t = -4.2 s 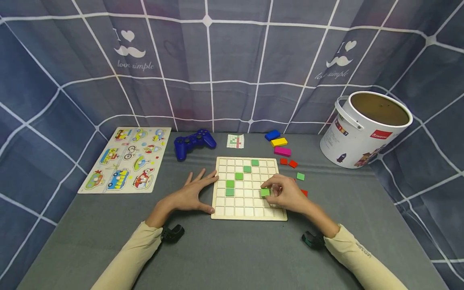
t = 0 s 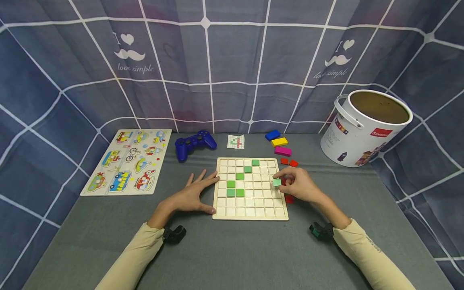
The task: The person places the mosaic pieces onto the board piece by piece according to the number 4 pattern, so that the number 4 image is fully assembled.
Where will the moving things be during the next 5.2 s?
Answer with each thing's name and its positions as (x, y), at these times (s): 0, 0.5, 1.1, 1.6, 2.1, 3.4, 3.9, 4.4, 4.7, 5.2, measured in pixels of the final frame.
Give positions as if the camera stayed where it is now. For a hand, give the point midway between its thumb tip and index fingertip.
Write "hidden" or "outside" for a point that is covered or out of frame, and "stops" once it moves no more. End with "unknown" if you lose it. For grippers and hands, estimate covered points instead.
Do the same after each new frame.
green square tile: (277, 182) (263, 187) (252, 192) stops
red square tile: (294, 164) (294, 164) (294, 164) (294, 164) (294, 164) (293, 163) (280, 163) (264, 167) (259, 169) (256, 170)
right hand: (276, 185) (264, 191) (252, 194) (248, 195) (258, 186) (294, 164) (280, 165) (265, 169) (260, 170) (256, 171)

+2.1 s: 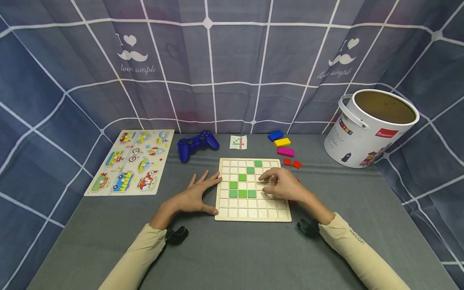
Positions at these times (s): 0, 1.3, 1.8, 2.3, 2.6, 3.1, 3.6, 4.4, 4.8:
red square tile: (297, 164) (296, 164) (282, 164) (267, 168) (262, 170) stops
right hand: (261, 187) (297, 165) (283, 166) (268, 170) (262, 171) (259, 172) (277, 166) (287, 164) (286, 164)

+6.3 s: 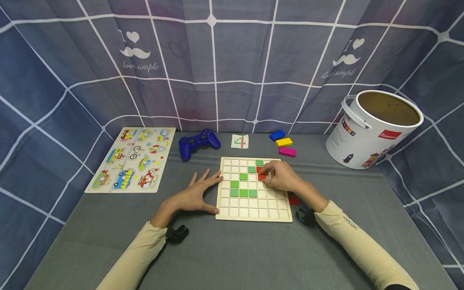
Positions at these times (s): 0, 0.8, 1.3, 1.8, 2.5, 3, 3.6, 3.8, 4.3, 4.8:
red square tile: hidden hidden hidden (297, 183) (290, 177) (278, 180) (264, 185) stops
right hand: (261, 179) (273, 178) (292, 180) (299, 186) (291, 181) (278, 184) (264, 187) (262, 187) (262, 186) (285, 185)

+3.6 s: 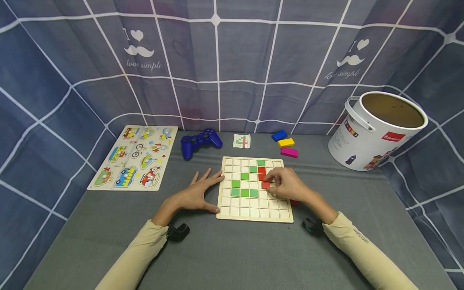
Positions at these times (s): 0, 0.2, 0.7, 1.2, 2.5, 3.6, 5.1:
red square tile: hidden hidden hidden hidden (307, 190) (275, 192) (263, 193)
right hand: (266, 188) (263, 187) (264, 186) (286, 186) (306, 193) (275, 195) (287, 181)

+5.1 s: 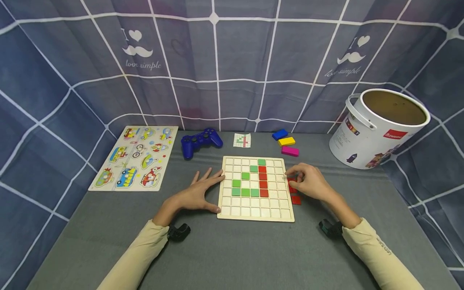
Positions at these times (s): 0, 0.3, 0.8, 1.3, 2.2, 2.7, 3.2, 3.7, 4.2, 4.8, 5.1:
red square tile: (291, 181) (291, 181) (292, 179) (294, 177) (273, 197) (266, 202) stops
red square tile: (292, 190) (292, 190) (292, 190) (292, 190) (292, 190) (292, 190) (292, 190) (292, 190) (293, 188) (290, 190) (279, 198)
right hand: (287, 181) (292, 179) (294, 180) (295, 179) (273, 200) (267, 204) (269, 202) (292, 191) (293, 189) (289, 192) (279, 201)

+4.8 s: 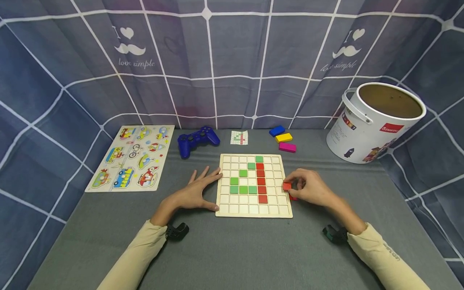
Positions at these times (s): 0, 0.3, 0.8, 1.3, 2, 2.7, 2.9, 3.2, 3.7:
red square tile: (287, 187) (277, 194) (267, 207) (264, 209) stops
red square tile: (293, 198) (293, 198) (293, 198) (293, 198) (293, 198) (293, 191) (289, 189) (279, 190) (272, 190)
right hand: (287, 189) (277, 198) (268, 209) (264, 212) (284, 201) (293, 194) (288, 192) (280, 193) (271, 193)

